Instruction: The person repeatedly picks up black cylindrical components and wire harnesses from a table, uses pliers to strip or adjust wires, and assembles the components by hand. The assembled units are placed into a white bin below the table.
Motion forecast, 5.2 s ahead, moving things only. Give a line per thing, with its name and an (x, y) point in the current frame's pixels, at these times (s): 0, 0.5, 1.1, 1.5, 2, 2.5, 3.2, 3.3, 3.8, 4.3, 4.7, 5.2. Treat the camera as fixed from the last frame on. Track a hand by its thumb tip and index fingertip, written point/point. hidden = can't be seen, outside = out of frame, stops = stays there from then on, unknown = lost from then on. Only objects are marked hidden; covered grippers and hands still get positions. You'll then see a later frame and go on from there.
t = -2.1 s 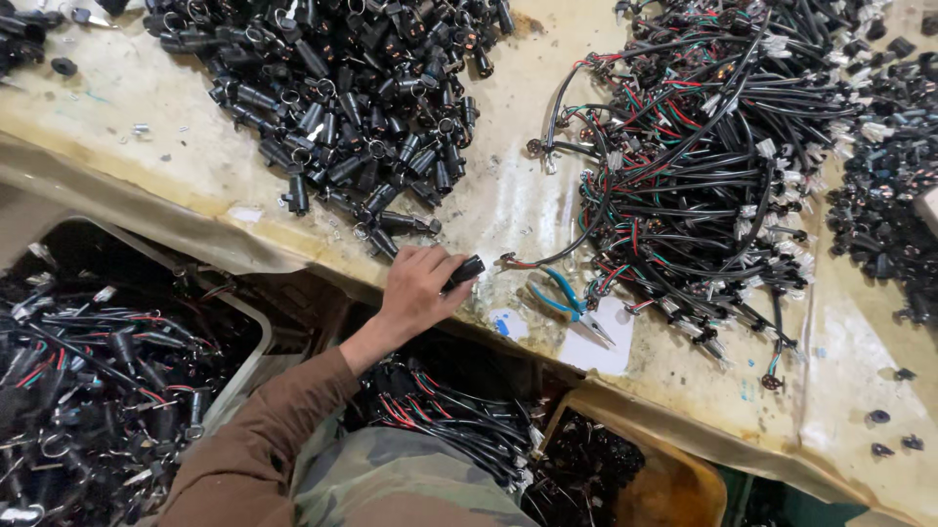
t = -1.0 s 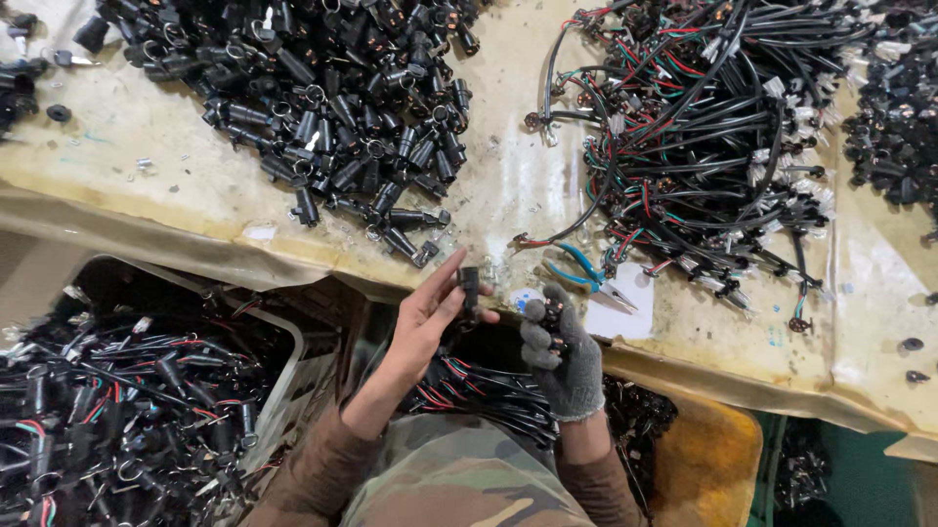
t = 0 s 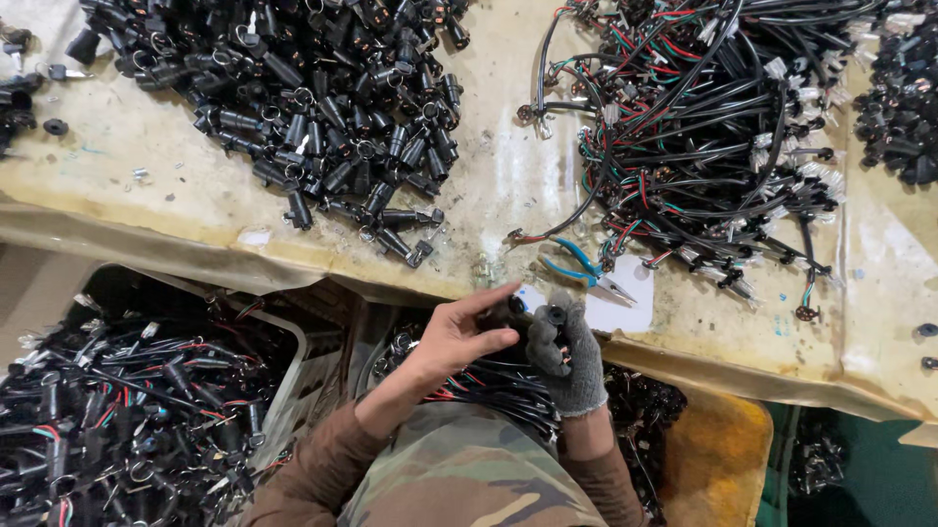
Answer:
blue-handled needle-nose pliers: (591, 274) (591, 274) (591, 274) (591, 274) (591, 274) (591, 274) (591, 274) (557, 269) (609, 268) (584, 342) (486, 272) (636, 375)
black cylindrical key switch: (503, 312) (519, 330) (505, 336) (496, 353) hidden hidden hidden hidden hidden hidden hidden hidden
black cylindrical key switch: hidden hidden hidden hidden hidden hidden hidden hidden hidden (317, 124) (447, 193) (503, 321)
left hand: (508, 335)/(515, 287) (520, 351)/(533, 306) (499, 348)/(518, 306) (510, 369)/(515, 332) (399, 184)/(396, 153) (375, 176)/(331, 142) (370, 177)/(328, 144) (369, 178)/(327, 144) (333, 167)/(331, 136) (336, 129)/(313, 113) (463, 211)/(456, 182) (522, 347)/(524, 320)
right hand: (579, 300)/(547, 318) (557, 314)/(552, 317) (528, 339)/(529, 325) (518, 350)/(513, 344) (546, 341)/(523, 348) (858, 287)/(865, 285) (530, 274)/(571, 246) (529, 271)/(568, 252) (610, 273)/(596, 261) (558, 316)/(543, 322) (478, 267)/(497, 259) (566, 331)/(593, 318)

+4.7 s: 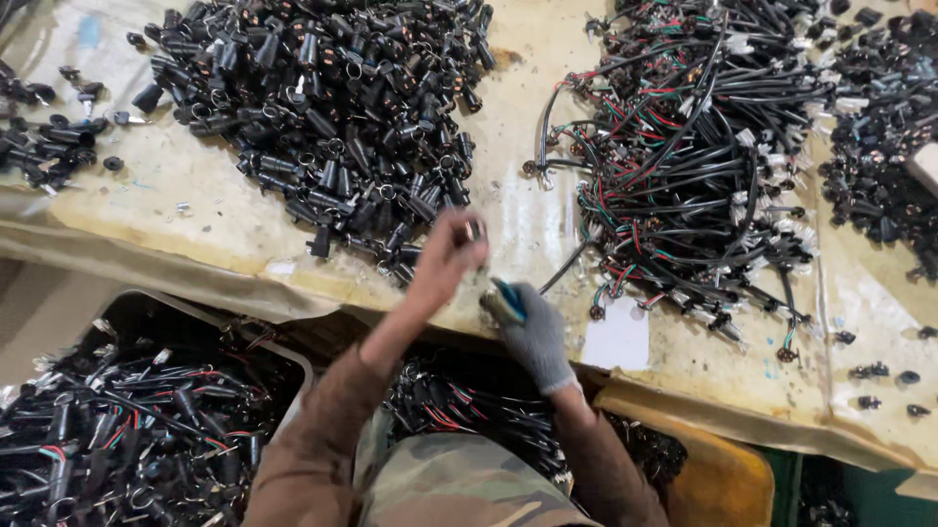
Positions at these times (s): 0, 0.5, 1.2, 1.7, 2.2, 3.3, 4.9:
blue-handled needle-nose pliers: (506, 302) (648, 378) (643, 378) (614, 393) (673, 227) (539, 307) (564, 248)
black cylindrical key switch: (471, 233) (517, 349) (537, 435) (531, 428) hidden hidden hidden
black cylindrical key switch: hidden hidden hidden hidden hidden (506, 326) (483, 366)
black wire harness: (564, 269) (587, 249) (531, 351) (516, 354) hidden hidden hidden
black wire harness: hidden hidden hidden hidden hidden (580, 248) (564, 227)
left hand: (485, 248)/(478, 224) (535, 373)/(537, 350) (547, 445)/(543, 417) (544, 450)/(540, 427) (456, 431)/(482, 384) (519, 343)/(520, 325) (503, 387)/(509, 343)
right hand: (492, 303)/(510, 297) (578, 356)/(603, 345) (668, 410)/(627, 413) (586, 388)/(584, 417) (655, 228)/(679, 232) (529, 320)/(547, 305) unknown

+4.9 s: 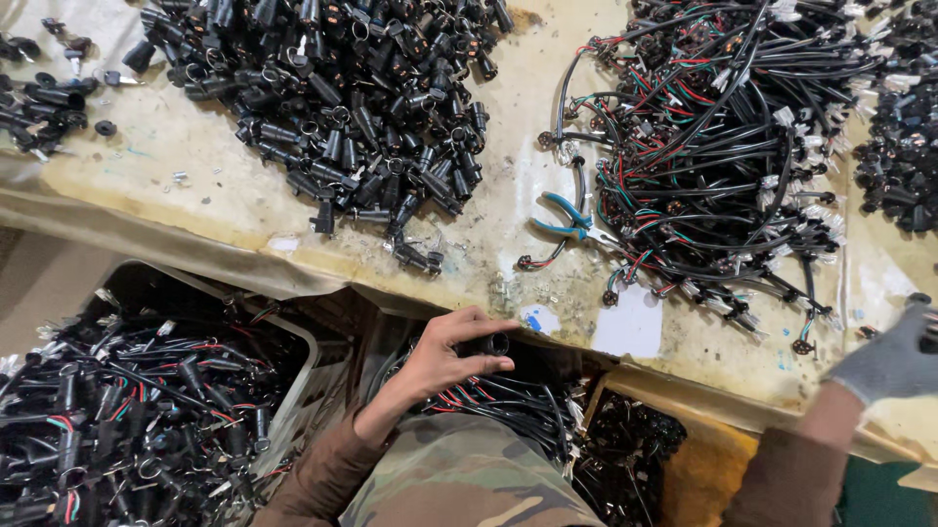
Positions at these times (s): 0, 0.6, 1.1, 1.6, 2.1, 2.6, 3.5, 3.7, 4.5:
blue-handled needle-nose pliers: (577, 227) (577, 227) (577, 227) (577, 227) (606, 262) (570, 286) (646, 373) (621, 407) (680, 237)
black cylindrical key switch: (485, 346) (497, 327) (506, 339) (461, 319) (457, 324) (487, 325) (531, 431) (522, 412) hidden
black wire harness: (579, 205) (579, 205) (579, 205) (579, 205) (579, 205) (559, 239) (551, 319) (561, 314) hidden
left hand: (506, 367)/(513, 321) (506, 350)/(515, 303) (501, 358)/(520, 317) (481, 335)/(471, 299) (434, 309)/(470, 324) (514, 343)/(517, 322) (546, 447)/(538, 422) (548, 432)/(543, 408) (444, 242)/(469, 225)

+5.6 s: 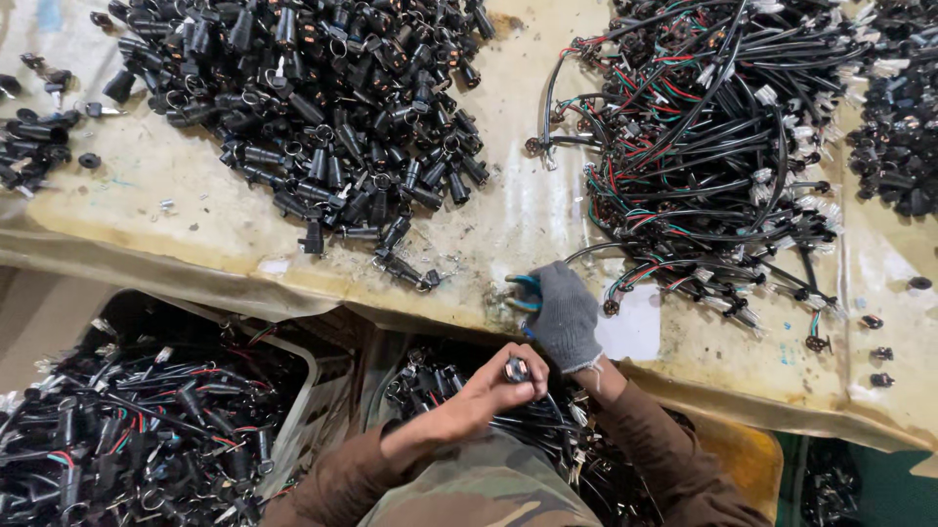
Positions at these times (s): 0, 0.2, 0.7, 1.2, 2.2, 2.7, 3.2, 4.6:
blue-handled needle-nose pliers: (526, 294) (554, 289) (646, 371) (550, 362) (640, 437) (616, 322) (627, 320) (526, 302)
black cylindrical key switch: (516, 370) (503, 372) (516, 351) (500, 361) (539, 421) hidden hidden hidden
black wire harness: (601, 247) (605, 251) (595, 281) (561, 302) (609, 340) hidden hidden hidden
black wire harness: hidden hidden hidden hidden hidden (673, 251) (683, 276) (588, 250)
left hand: (531, 394)/(536, 374) (513, 388)/(518, 377) (533, 371)/(533, 357) (518, 391)/(514, 363) (563, 444)/(566, 417) (464, 422)/(490, 391) (470, 155)/(481, 143) (490, 275)/(507, 267)
right hand: (523, 296)/(532, 277) (536, 300)/(550, 289) (574, 347)/(583, 335) (525, 352)/(530, 340) (631, 457)/(600, 435) (620, 314)/(609, 300) (628, 315)/(624, 300) (527, 296)/(535, 279)

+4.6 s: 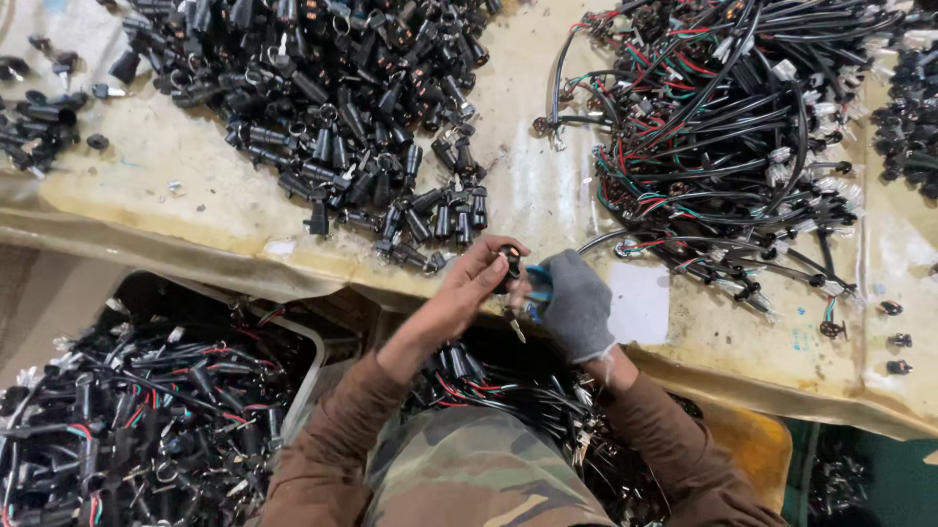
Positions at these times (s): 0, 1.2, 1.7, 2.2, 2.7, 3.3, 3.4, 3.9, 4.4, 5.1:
blue-handled needle-nose pliers: (536, 290) (670, 393) (670, 383) (679, 248) (606, 298) (583, 279) (604, 294) (567, 352) (672, 397) (668, 309)
black cylindrical key switch: (507, 268) (544, 414) (548, 425) hidden hidden hidden hidden hidden hidden hidden
black cylindrical key switch: hidden hidden hidden hidden hidden (528, 300) (529, 325) (513, 355) (544, 439) (468, 406)
black wire harness: (602, 239) (593, 314) (567, 320) (533, 413) hidden hidden hidden hidden hidden hidden
black wire harness: hidden hidden hidden hidden (706, 244) (661, 252) (650, 256) (575, 275) (586, 335) (532, 430)
left hand: (500, 262)/(518, 255) (552, 427)/(553, 400) (563, 445)/(551, 417) (480, 428)/(506, 405) (502, 223)/(475, 207) (534, 320)/(547, 299) (547, 351)/(553, 326) (532, 377)/(524, 353) (562, 454)/(565, 420) (493, 436)/(515, 420)
right hand: (538, 284)/(546, 267) (693, 417)/(642, 397) (685, 375)/(641, 401) (646, 244)/(664, 241) (592, 288)/(601, 279) (569, 287)/(581, 274) (572, 301)/(587, 292) (534, 352)/(554, 345) (677, 426)/(637, 435) (634, 292)/(630, 292)

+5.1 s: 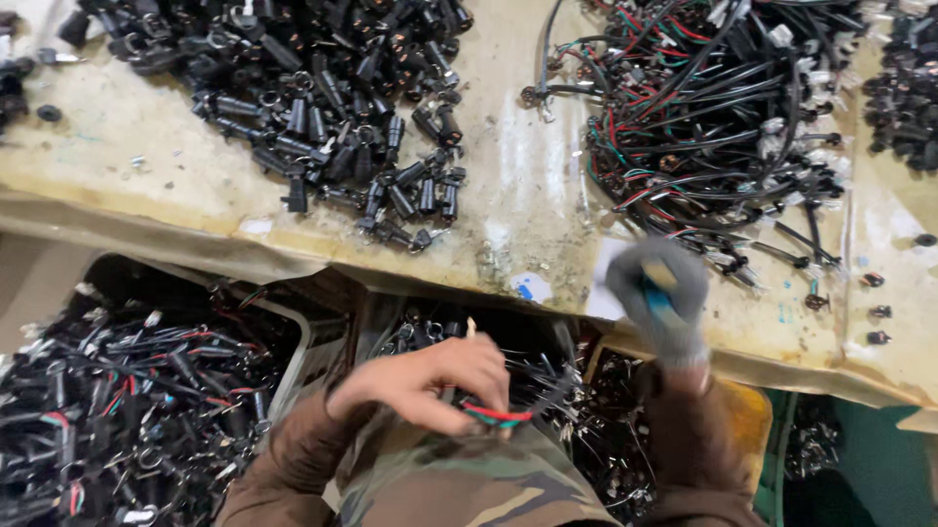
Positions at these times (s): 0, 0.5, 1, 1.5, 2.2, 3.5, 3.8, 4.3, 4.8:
blue-handled needle-nose pliers: (655, 288) (556, 272) (543, 269) (737, 347) (650, 363) (554, 255) (545, 261) (545, 262) (571, 342)
black cylindrical key switch: hidden hidden (483, 253) (513, 304) (515, 383) hidden hidden hidden hidden
black cylindrical key switch: hidden hidden hidden hidden hidden hidden (463, 216) (497, 290) (516, 341)
black wire harness: hidden (621, 219) (623, 232) (691, 247) (516, 293) hidden hidden hidden hidden
black wire harness: hidden hidden hidden hidden hidden (617, 220) (618, 227) (621, 225) (577, 253)
left hand: (481, 422)/(502, 405) (463, 222)/(436, 209) (487, 254)/(494, 235) (520, 317)/(528, 311) (528, 391)/(520, 373) (419, 186)/(411, 171) (474, 226)/(466, 199) (500, 284)/(514, 292) (533, 364)/(531, 340)
right hand: (621, 273)/(617, 272) (546, 271)/(557, 250) (544, 282)/(547, 255) (633, 306)/(650, 295) (632, 369)/(608, 368) (544, 266)/(553, 243) (544, 273)/(548, 248) (545, 276)/(549, 251) (544, 345)/(563, 318)

